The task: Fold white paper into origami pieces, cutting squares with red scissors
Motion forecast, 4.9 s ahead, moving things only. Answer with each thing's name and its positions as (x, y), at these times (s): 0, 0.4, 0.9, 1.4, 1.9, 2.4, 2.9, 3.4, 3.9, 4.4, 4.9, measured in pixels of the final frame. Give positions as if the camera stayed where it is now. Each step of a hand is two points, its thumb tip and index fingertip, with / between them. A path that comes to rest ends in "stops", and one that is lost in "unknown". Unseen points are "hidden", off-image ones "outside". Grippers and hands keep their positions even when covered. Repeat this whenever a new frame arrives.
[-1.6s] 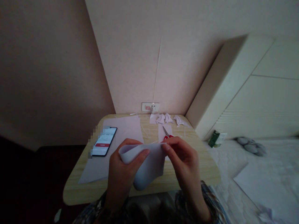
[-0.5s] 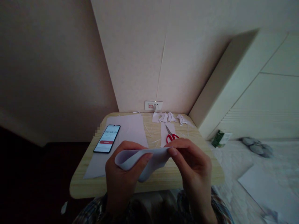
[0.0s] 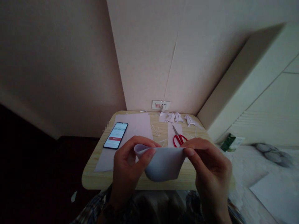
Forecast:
folded white paper sheet: (163, 162) (167, 165) (171, 163) (175, 163) (177, 170) (173, 173) (167, 155) (147, 151) (150, 152) (152, 158) (154, 165)
left hand: (153, 147)/(155, 150) (149, 148)/(153, 151) (148, 145)/(154, 148) (148, 143)/(152, 148) (150, 149)/(156, 143) (153, 152)/(155, 156) (144, 141)/(143, 143) (138, 135)/(139, 137) (147, 139)/(150, 141) (149, 141)/(151, 144) (154, 147)/(156, 149)
right hand: (185, 148)/(185, 152) (191, 148)/(191, 152) (193, 148)/(193, 151) (190, 145)/(190, 149) (184, 144)/(183, 149) (177, 145)/(175, 150) (185, 138)/(184, 143) (171, 146)/(171, 150) (163, 151)/(163, 147) (164, 147)/(164, 151) (163, 148)/(164, 153)

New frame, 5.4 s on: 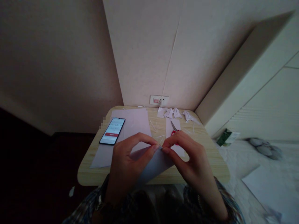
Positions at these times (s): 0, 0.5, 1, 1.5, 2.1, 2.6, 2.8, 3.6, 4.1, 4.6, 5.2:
folded white paper sheet: (155, 164) (156, 158) (160, 159) (163, 164) (165, 164) (175, 155) (185, 151) (169, 138) (154, 114) (156, 130) (160, 137)
left hand: (155, 144)/(157, 147) (154, 144)/(156, 148) (158, 146)/(159, 150) (159, 144)/(162, 147) (160, 145)/(162, 148) (156, 147)/(158, 151) (153, 146)/(154, 151) (137, 133)/(139, 135) (128, 128)/(124, 126) (139, 130)/(131, 124) (139, 133)/(133, 125)
right hand: (163, 147)/(164, 152) (165, 144)/(165, 148) (164, 143)/(165, 148) (167, 142)/(168, 149) (170, 142)/(171, 147) (195, 133)/(197, 137) (209, 130)/(212, 133) (201, 133)/(202, 135) (181, 139)/(186, 129) (178, 137)/(180, 139) (184, 134)/(180, 139)

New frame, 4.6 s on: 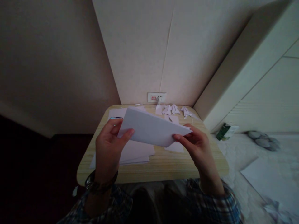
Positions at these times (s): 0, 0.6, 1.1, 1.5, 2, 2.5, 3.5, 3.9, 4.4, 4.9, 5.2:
folded white paper sheet: (152, 128) (157, 134) (161, 150) (160, 153) (165, 149) (142, 143) (134, 155) (134, 147) stops
red-handled scissors: (171, 119) (171, 119) (171, 119) (171, 119) (171, 119) (171, 119) (178, 126) (159, 129) (146, 126) (146, 130) (146, 132)
left hand: (134, 129)/(126, 122) (135, 132)/(128, 123) (157, 139)/(159, 139) (155, 138)/(159, 143) (149, 143)/(150, 142) (129, 136)/(129, 139) (141, 147)/(140, 134) (137, 142)/(135, 131) (135, 142)/(132, 131) stops
right hand: (174, 134)/(177, 136) (180, 131)/(177, 136) (164, 142)/(160, 146) (162, 141)/(162, 145) (189, 127)/(189, 132) (168, 126)/(165, 125) (176, 129)/(177, 122) (159, 124)/(155, 121) (145, 114)/(146, 119) (144, 116)/(146, 122) (144, 119)/(146, 124)

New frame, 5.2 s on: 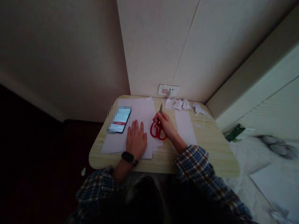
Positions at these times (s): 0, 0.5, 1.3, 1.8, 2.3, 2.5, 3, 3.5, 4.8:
red-handled scissors: (159, 124) (156, 128) (155, 145) (153, 122) (156, 125) (156, 125) (157, 137) (157, 149) (158, 127)
right hand: (156, 111)/(157, 117) (154, 116)/(156, 122) (149, 137)/(152, 142) (150, 110)/(152, 117) (152, 114)/(154, 121) (153, 115)/(155, 122) (153, 127)/(155, 134) (154, 135)/(156, 142) (155, 114)/(157, 121)

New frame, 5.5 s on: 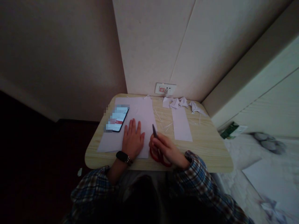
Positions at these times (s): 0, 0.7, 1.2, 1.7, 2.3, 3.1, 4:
folded white paper sheet: (140, 136) (138, 139) (139, 133) (152, 141) (159, 147) (172, 151) (192, 133)
red-handled scissors: (158, 148) (190, 125) (192, 123) stops
left hand: (143, 132)/(139, 121) (146, 151)/(146, 134) (139, 149)/(145, 140) (139, 126)/(145, 127) (156, 133)/(158, 136) (168, 131)/(167, 137) (137, 119)/(138, 126)
right hand: (154, 134)/(156, 143) (182, 122)/(178, 115) (154, 132)/(146, 128) (165, 126)/(165, 128) (165, 129)/(165, 135) (177, 129)/(178, 133) (213, 116)/(215, 123)

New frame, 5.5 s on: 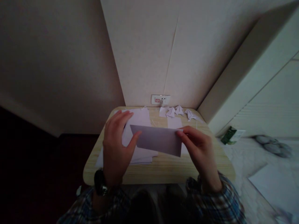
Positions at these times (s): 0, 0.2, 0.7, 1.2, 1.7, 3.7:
folded white paper sheet: (157, 139) (160, 149) (162, 148) (163, 141) (159, 140) (153, 137)
left hand: (139, 130)/(136, 117) (158, 138)/(159, 140) (162, 141)/(162, 143) (152, 137)/(154, 139) (145, 131)/(144, 127) unknown
right hand: (177, 133)/(175, 138) (166, 140)/(163, 143) (171, 136)/(172, 142) (173, 131)/(174, 126) (187, 129)/(176, 132) (182, 129)/(179, 127)

